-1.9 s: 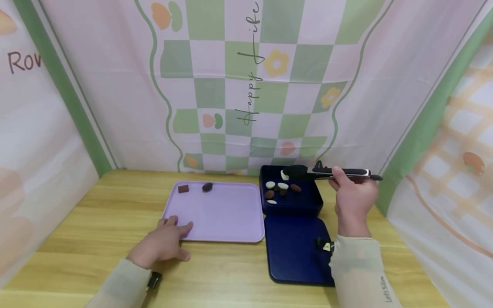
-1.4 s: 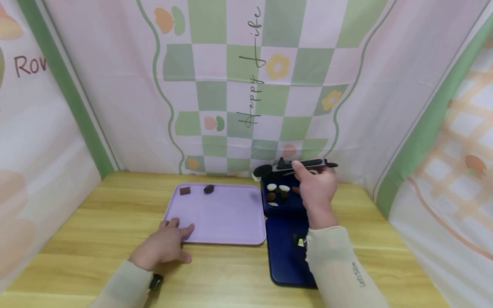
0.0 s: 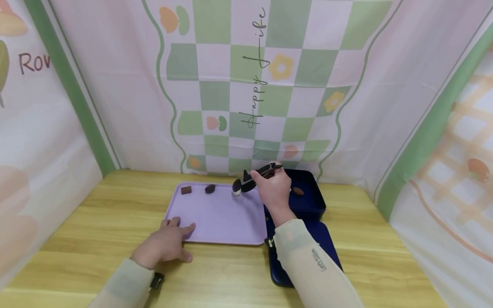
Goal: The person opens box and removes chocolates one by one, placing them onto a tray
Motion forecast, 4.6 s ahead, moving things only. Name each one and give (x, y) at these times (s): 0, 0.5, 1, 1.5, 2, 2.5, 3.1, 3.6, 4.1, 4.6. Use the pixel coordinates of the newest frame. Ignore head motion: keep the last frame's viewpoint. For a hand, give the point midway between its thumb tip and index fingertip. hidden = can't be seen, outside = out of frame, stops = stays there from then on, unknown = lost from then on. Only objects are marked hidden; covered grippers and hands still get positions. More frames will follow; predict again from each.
black tongs: (258, 176) (260, 176) (299, 172) (312, 180) (309, 184) (314, 183) (320, 176) (277, 185) (274, 185) (268, 188)
dark chocolate: (286, 196) (286, 196) (286, 196) (286, 196) (286, 196) (294, 198) (290, 176) (254, 189) (249, 192) (250, 191)
right hand: (268, 170) (270, 171) (311, 168) (325, 176) (321, 180) (325, 179) (327, 172) (288, 180) (282, 182) (277, 184)

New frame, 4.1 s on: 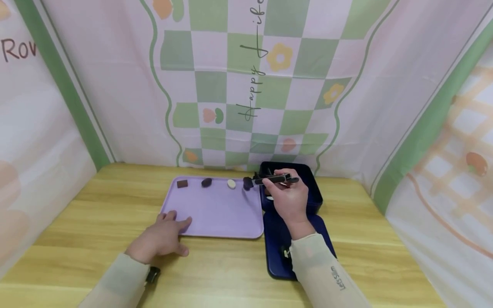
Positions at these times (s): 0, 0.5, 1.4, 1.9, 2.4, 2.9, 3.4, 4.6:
black tongs: (271, 180) (265, 183) (314, 166) (322, 174) (321, 174) (322, 175) (328, 172) (247, 167)
brown oval chocolate: (296, 185) (296, 185) (296, 185) (296, 185) (300, 188) (301, 191) (296, 181) (215, 184)
right hand: (280, 176) (275, 179) (323, 163) (332, 170) (330, 171) (331, 172) (339, 167) (261, 161)

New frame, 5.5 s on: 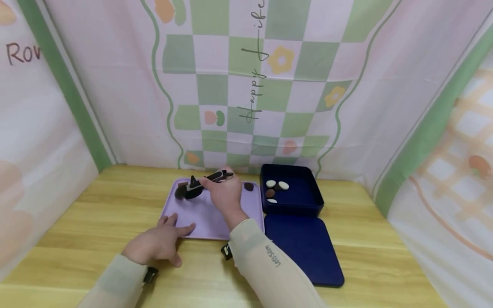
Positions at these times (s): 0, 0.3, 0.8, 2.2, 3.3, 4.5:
black tongs: (204, 183) (205, 181) (207, 181) (305, 177) (305, 182) (309, 180)
brown oval chocolate: (270, 193) (270, 193) (270, 193) (270, 193) (281, 194) (280, 191)
right hand: (218, 178) (219, 176) (219, 177) (317, 174) (316, 178) (321, 176)

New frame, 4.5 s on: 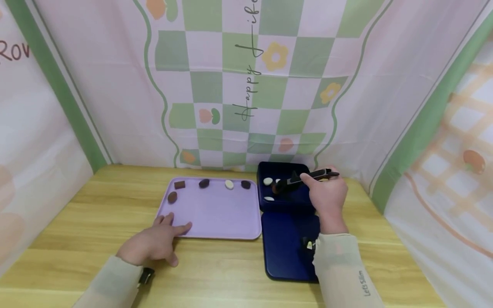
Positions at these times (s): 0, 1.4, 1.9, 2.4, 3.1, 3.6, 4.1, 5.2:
black tongs: (306, 178) (247, 180) (234, 183) (236, 185) (241, 180) (284, 173) (296, 176) (293, 178)
brown oval chocolate: (276, 189) (210, 192) (203, 196) (200, 197) stops
white oval chocolate: (269, 198) (269, 198) (269, 198) (269, 198) (269, 198) (269, 198) (269, 198) (277, 192)
right hand: (318, 174) (264, 175) (251, 179) (249, 179) (256, 174) (299, 168) (309, 172) (302, 175)

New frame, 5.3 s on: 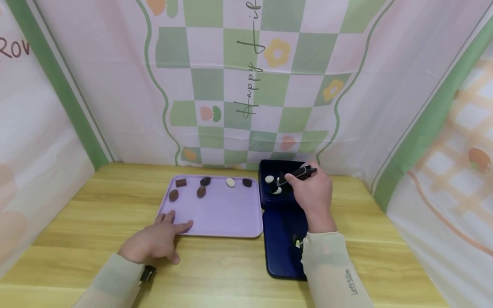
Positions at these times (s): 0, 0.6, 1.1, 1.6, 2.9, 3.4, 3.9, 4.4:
black tongs: (294, 177) (294, 177) (308, 172) (302, 167) (251, 184) (252, 185) (282, 168) (296, 173)
white oval chocolate: (278, 191) (279, 194) (286, 185) (270, 170) (229, 196) (231, 194) stops
right hand: (303, 174) (303, 174) (318, 169) (314, 164) (260, 181) (260, 182) (295, 165) (310, 170)

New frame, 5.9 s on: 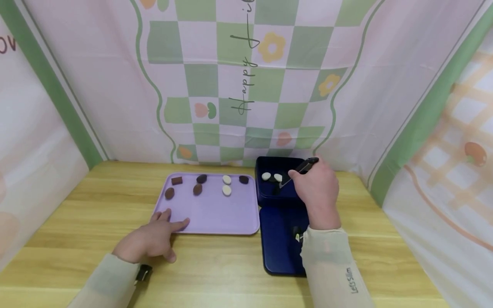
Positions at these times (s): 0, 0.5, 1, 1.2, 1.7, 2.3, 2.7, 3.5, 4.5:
black tongs: (296, 173) (296, 172) (296, 171) (296, 171) (298, 171) (298, 161) (273, 171) (262, 175) (282, 161)
dark chocolate: (276, 191) (283, 192) (286, 192) (285, 191) (283, 190) (269, 168) (244, 181) (246, 186) (246, 189)
right hand: (311, 166) (306, 168) (307, 166) (307, 165) (309, 164) (308, 158) (285, 166) (269, 172) (295, 158)

